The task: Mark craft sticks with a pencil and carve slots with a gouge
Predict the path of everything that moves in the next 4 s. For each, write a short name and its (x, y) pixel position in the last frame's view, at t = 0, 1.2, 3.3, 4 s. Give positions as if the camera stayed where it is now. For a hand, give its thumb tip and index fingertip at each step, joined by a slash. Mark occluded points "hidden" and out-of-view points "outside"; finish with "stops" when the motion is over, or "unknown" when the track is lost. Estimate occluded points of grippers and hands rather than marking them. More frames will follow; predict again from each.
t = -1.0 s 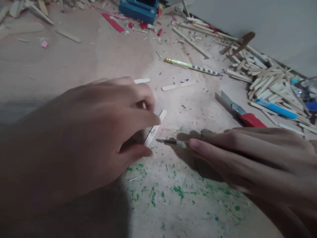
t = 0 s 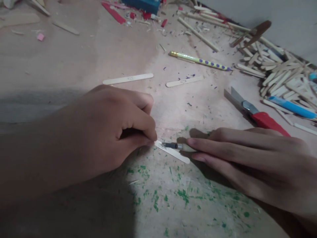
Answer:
pencil-marked wooden craft stick: (165, 148) (168, 151) (175, 139) (172, 140)
left hand: (148, 132)/(151, 145) (150, 133)/(154, 149) (167, 146)/(163, 141) (165, 138)/(157, 143)
right hand: (201, 152)/(187, 143) (192, 156)/(185, 145) unknown

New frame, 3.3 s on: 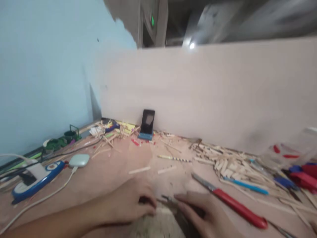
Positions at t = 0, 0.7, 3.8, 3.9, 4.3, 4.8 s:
pencil-marked wooden craft stick: (162, 210) (159, 209) (157, 221) (158, 221) stops
wooden-handled carving gouge: hidden (169, 212) hidden hidden (168, 189) (168, 188)
left hand: (158, 216)/(156, 213) (154, 206)/(151, 213) (150, 202)/(150, 216) (150, 204)/(150, 216) (151, 207)/(152, 218) (151, 206)/(151, 218)

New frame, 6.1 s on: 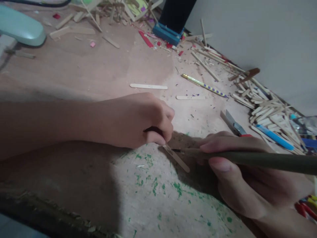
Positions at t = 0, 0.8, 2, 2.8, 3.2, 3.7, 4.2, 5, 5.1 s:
wooden-handled carving gouge: (233, 158) hidden (205, 166) (197, 166) (196, 166) (195, 167) (194, 166) (197, 167) (196, 167)

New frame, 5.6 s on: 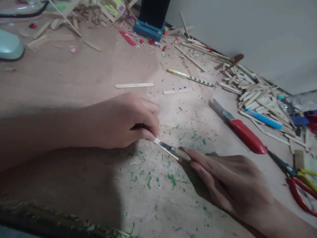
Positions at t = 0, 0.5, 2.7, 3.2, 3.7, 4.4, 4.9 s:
wooden-handled carving gouge: (185, 156) (185, 157) (183, 155) (183, 155) (182, 154) (184, 155) (213, 121)
right hand: (196, 163)/(182, 153) (195, 162)/(183, 152) (191, 163)/(181, 158) (190, 164)/(178, 155) (192, 163)/(180, 152) (194, 162)/(182, 153) (212, 124)/(215, 113)

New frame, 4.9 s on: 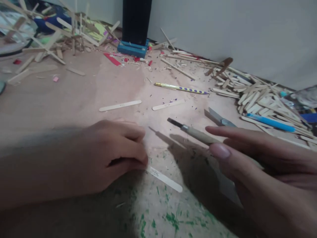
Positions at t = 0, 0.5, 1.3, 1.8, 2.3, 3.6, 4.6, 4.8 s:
pencil-marked wooden craft stick: (159, 175) (157, 171) (154, 171) (153, 170) (153, 171) (152, 166) (161, 165) (166, 165)
wooden-handled carving gouge: (208, 139) (196, 144) (187, 162) hidden hidden (195, 156) (188, 155) (188, 156)
left hand: (142, 154)/(142, 171) (142, 155)/(138, 172) (141, 154)/(136, 168) (141, 156)/(133, 170) (141, 154)/(138, 167) (147, 164)/(141, 170) (147, 172)/(145, 168) (149, 183)/(139, 178)
right hand: (208, 143)/(209, 130) (197, 139)/(190, 141) (189, 156)/(186, 153) unknown

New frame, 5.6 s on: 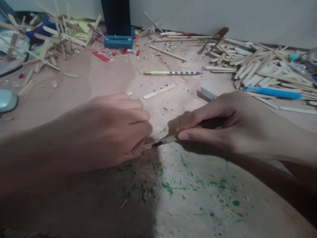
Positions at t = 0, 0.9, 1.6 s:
left hand: (148, 134)/(133, 143) (144, 145)/(141, 153) (146, 144)/(136, 152)

